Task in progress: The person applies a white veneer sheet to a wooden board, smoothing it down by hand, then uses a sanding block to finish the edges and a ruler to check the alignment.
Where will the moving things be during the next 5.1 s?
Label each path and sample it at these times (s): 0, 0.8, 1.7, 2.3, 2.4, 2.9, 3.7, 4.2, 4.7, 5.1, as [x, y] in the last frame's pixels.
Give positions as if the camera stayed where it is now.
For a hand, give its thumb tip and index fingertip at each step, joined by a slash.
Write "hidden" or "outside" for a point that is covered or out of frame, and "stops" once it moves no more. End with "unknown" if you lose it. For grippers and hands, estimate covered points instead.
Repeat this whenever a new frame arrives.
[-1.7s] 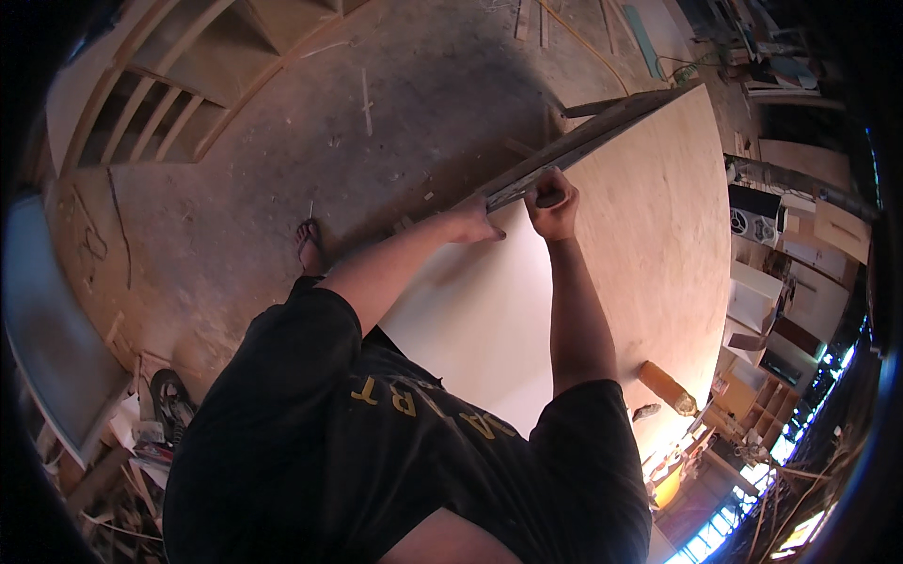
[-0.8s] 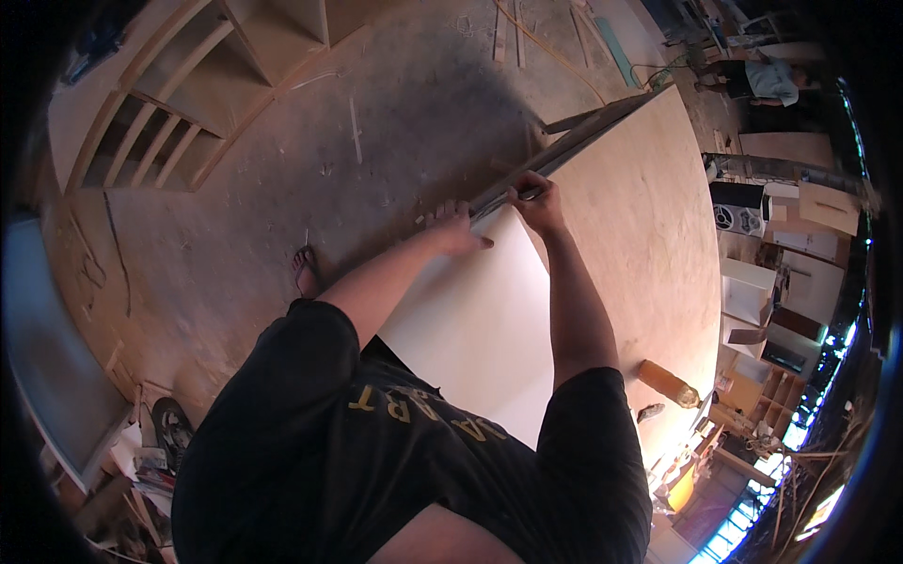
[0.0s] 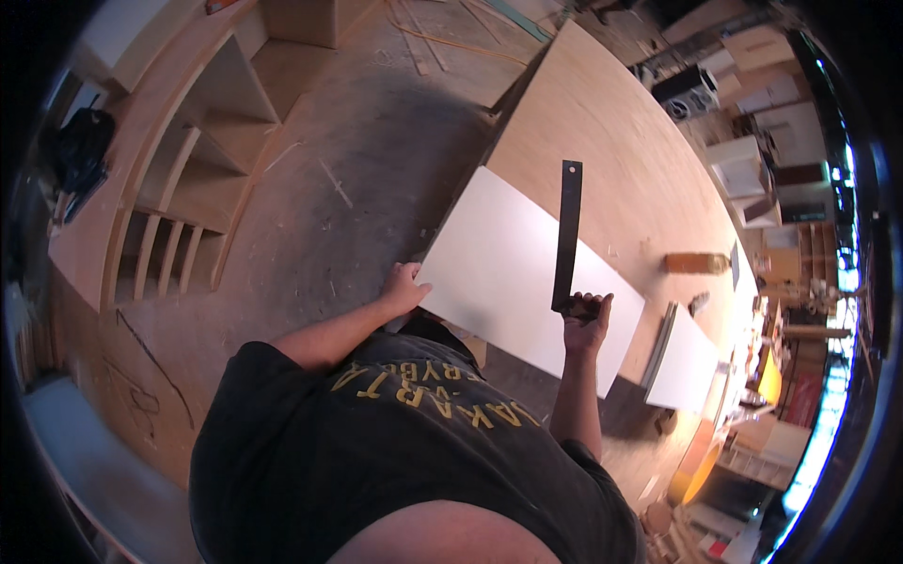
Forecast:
metal try square with dark handle: [567, 248] [552, 365] [533, 364] [464, 317] [464, 316] [456, 322] [455, 321] [499, 341] [514, 350] [521, 354]
large white veneered board: [522, 271] [534, 296] [569, 337] [536, 300] [537, 302] [537, 308] [531, 301] [524, 287] stops
left hand: [429, 287]/[420, 268] [412, 305]/[408, 288] [384, 291]/[380, 286] [418, 266]/[392, 267] [417, 266]/[385, 267] [426, 263]/[369, 270] [439, 262]/[407, 259] [491, 293]/[484, 272] [501, 318]/[510, 291] [522, 322]/[520, 289]
right hand: [613, 297]/[597, 301] [580, 420]/[567, 418] [579, 361]/[572, 369] [467, 320]/[473, 322] [470, 319]/[475, 321] [457, 318]/[463, 319] [459, 319]/[464, 321] [497, 321]/[501, 328] [513, 348]/[514, 349] [526, 346]/[526, 349]

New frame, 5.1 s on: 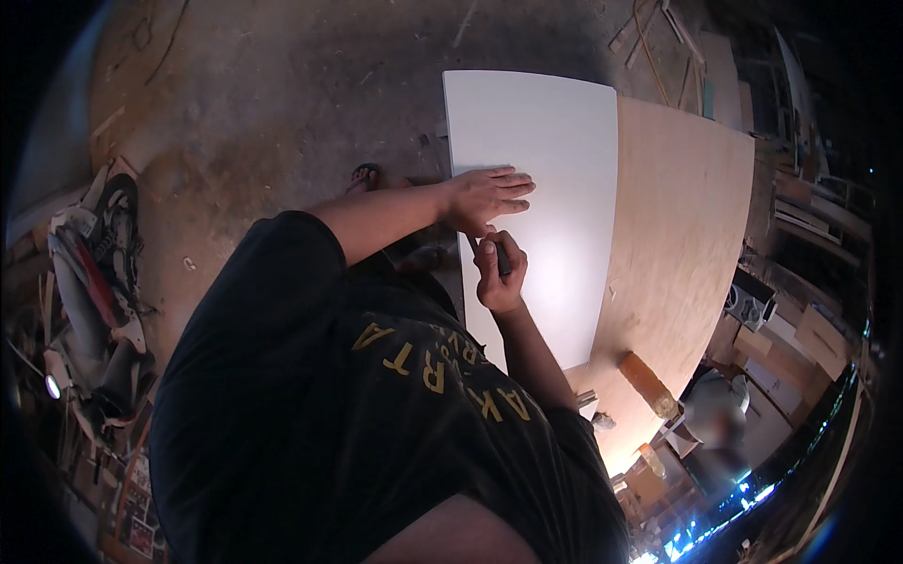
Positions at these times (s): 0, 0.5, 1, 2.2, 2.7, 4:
metal try square with dark handle: [474, 244] [478, 252] [482, 261] [477, 285] [494, 304] [488, 317]
large white veneered board: [539, 214] [540, 221] [545, 223] [547, 228] [556, 240] [550, 254]
left hand: [495, 234]/[528, 206] [495, 234]/[536, 205] [497, 243]/[536, 216] [500, 264]/[533, 232] [506, 271]/[535, 255] [513, 280]/[540, 257]
right hand: [489, 240]/[483, 247] [487, 249]/[483, 252] [480, 267]/[481, 268] [484, 295]/[482, 296] [505, 314]/[500, 312] [507, 330]/[500, 329]

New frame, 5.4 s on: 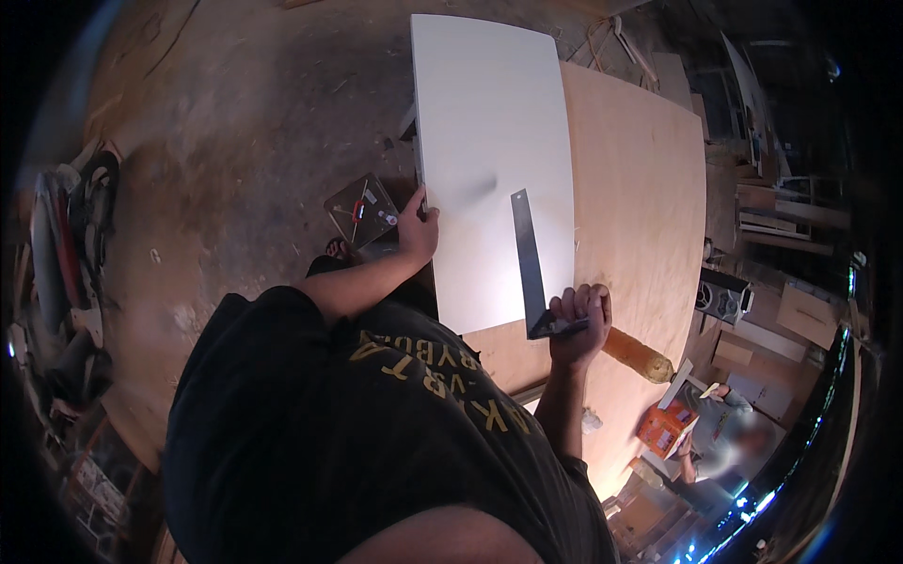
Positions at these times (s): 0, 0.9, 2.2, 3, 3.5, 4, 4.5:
metal try square with dark handle: [531, 274] [445, 250] [440, 265] [445, 289] [444, 298] [444, 318] [446, 319]
large white veneered board: [497, 166] [498, 171] [501, 162] [503, 178] [497, 187] [497, 194] [496, 197]
left hand: [436, 208]/[422, 184] [435, 246]/[440, 232] [466, 236]/[485, 222] [463, 265]/[487, 244] [453, 269]/[478, 249] [456, 294]/[486, 281] unknown
right hand: [596, 293]/[591, 299] [468, 263]/[462, 271] [437, 275]/[438, 282] [445, 300]/[445, 306] [450, 313]/[451, 321] [450, 332]/[450, 339] [442, 332]/[442, 338]

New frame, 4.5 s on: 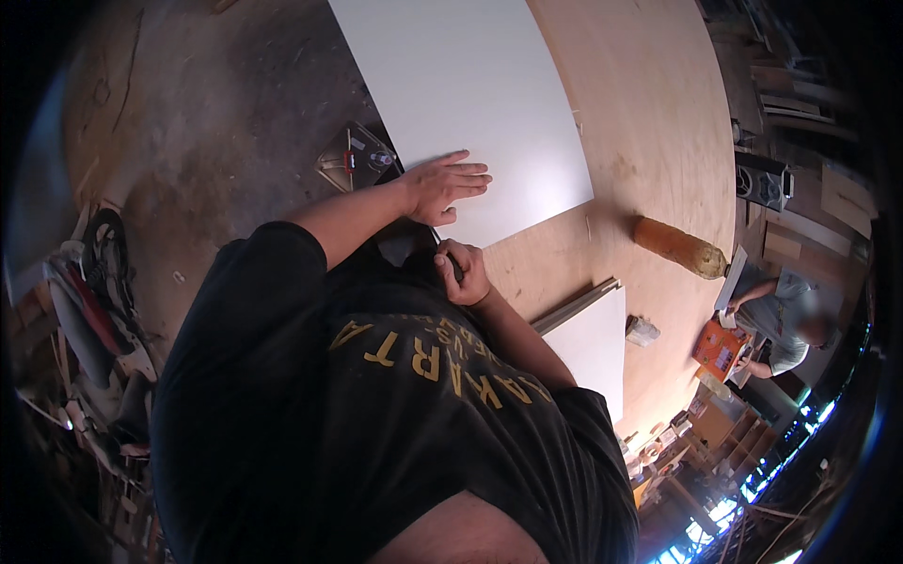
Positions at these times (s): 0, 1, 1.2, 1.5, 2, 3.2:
metal try square with dark handle: [437, 241] [444, 259] [445, 257] [443, 258] [442, 258] [484, 291]
right hand: [436, 257]/[439, 264] [448, 268]/[449, 273] [446, 274]/[449, 278] [441, 272]/[444, 276] [440, 273]/[444, 276] [497, 296]/[502, 310]

